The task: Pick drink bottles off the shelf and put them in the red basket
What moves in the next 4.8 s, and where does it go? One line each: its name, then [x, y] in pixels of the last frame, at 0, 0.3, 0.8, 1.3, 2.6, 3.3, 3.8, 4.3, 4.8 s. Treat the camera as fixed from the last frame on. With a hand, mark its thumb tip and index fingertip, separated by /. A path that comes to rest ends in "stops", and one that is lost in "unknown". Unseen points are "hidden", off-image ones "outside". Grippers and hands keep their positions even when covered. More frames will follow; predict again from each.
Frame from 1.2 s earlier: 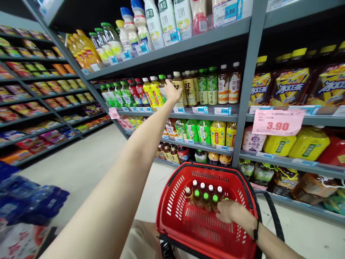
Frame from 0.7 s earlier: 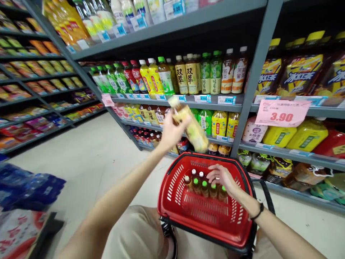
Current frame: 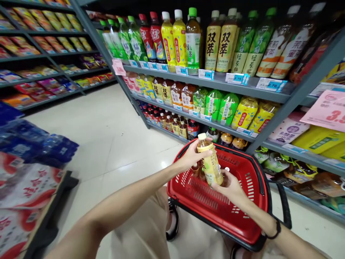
cream-label tea bottle: [210, 161] [209, 160] [211, 157] [216, 157] [243, 199] [239, 196] [239, 197] hidden hidden
cream-label tea bottle: [227, 42] [227, 42] [227, 42] [227, 42] [227, 42] [227, 42] [248, 28] [220, 167] [216, 176]
left hand: [213, 153]/[211, 141] [211, 150]/[210, 139] [207, 141]/[204, 137] [207, 149]/[204, 138] unknown
right hand: [211, 184]/[214, 174] [214, 181]/[215, 173] [216, 181]/[219, 171] [235, 162]/[224, 182] [234, 190]/[235, 186] [236, 194]/[233, 195] [235, 189]/[235, 193] [228, 175]/[215, 179] [209, 198]/[218, 183]

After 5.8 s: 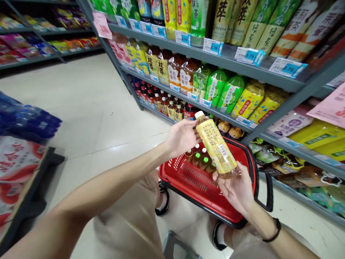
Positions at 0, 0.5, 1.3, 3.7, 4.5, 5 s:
cream-label tea bottle: [217, 146] [209, 146] [210, 149] [215, 176] stops
cream-label tea bottle: [221, 14] [221, 14] [221, 14] [221, 14] [197, 149] [206, 148]
left hand: [195, 121]/[210, 120] [193, 112]/[209, 117] [193, 114]/[205, 121] [237, 16]/[226, 8] [202, 146]/[204, 134] [197, 144]/[202, 129]
right hand: [234, 160]/[216, 165] [218, 173]/[227, 157] [238, 160]/[223, 176] [216, 182]/[216, 184] [202, 173]/[203, 165] [215, 166]/[232, 159]

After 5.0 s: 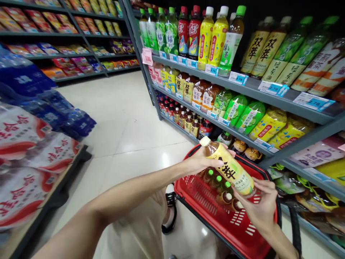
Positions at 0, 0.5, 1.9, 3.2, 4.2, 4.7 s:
cream-label tea bottle: [229, 168] [229, 171] [224, 196] [222, 193] stops
bright yellow bottle with white cap: [218, 39] [218, 39] [218, 39] [206, 8] [223, 171] [231, 169]
left hand: [225, 166]/[228, 150] [230, 162]/[234, 147] [223, 199]/[225, 193] [219, 25]/outside [228, 163]/[228, 148] [230, 162]/[230, 146]
right hand: [235, 189]/[254, 184] [244, 184]/[231, 189] [250, 201]/[249, 203] [239, 184]/[235, 187] [224, 197]/[224, 184] [236, 193]/[235, 179]

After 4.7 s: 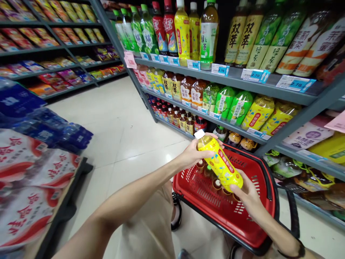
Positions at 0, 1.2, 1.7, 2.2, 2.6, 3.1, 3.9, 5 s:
bright yellow bottle with white cap: [219, 162] [211, 179] [209, 180] stops
bright yellow bottle with white cap: [183, 32] [183, 32] [183, 32] [183, 32] [182, 34] [163, 37] [221, 162] [221, 174]
left hand: [215, 156]/[216, 139] [212, 182]/[209, 171] [216, 184]/[215, 179] [212, 108]/[211, 113] [190, 49]/[175, 38] [187, 45]/[174, 43] [232, 172]/[227, 158] [223, 161]/[220, 154]
right hand: [228, 184]/[228, 171] [239, 187]/[240, 189] [236, 190]/[239, 192] [234, 195]/[230, 197] [231, 190]/[228, 191] [224, 183]/[220, 184] [237, 176]/[224, 174] [228, 179]/[221, 202]

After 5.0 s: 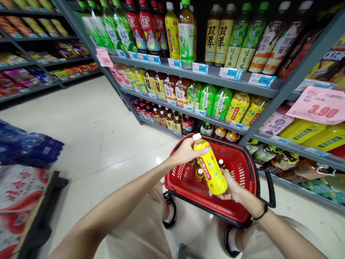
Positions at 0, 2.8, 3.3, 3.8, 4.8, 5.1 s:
bright yellow bottle with white cap: [209, 165] [190, 171] stops
red iced tea bottle: [149, 28] [149, 28] [143, 25] [128, 26] [215, 168] [214, 166]
left hand: [209, 152]/[207, 146] [166, 41]/[166, 35] [156, 27]/[134, 2] [144, 30]/[120, 17] [222, 190]/[228, 156] [223, 191]/[230, 151]
right hand: [216, 168]/[211, 189] [218, 190]/[212, 188] unknown

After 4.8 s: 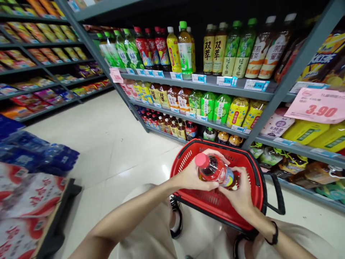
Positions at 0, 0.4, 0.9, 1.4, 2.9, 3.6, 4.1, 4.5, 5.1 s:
red iced tea bottle: [217, 171] [215, 169] [227, 170] [225, 178] [223, 198] hidden hidden hidden [212, 203]
red iced tea bottle: [143, 49] [143, 49] [143, 49] [143, 49] [143, 49] [158, 78] [172, 109] [202, 169] [213, 168]
left hand: [221, 191]/[226, 158] [221, 191]/[227, 153] [215, 169]/[216, 140] [223, 189]/[222, 150] [199, 127]/[199, 129] unknown
right hand: [219, 182]/[229, 171] [219, 185]/[224, 169] [240, 175]/[220, 192] unknown

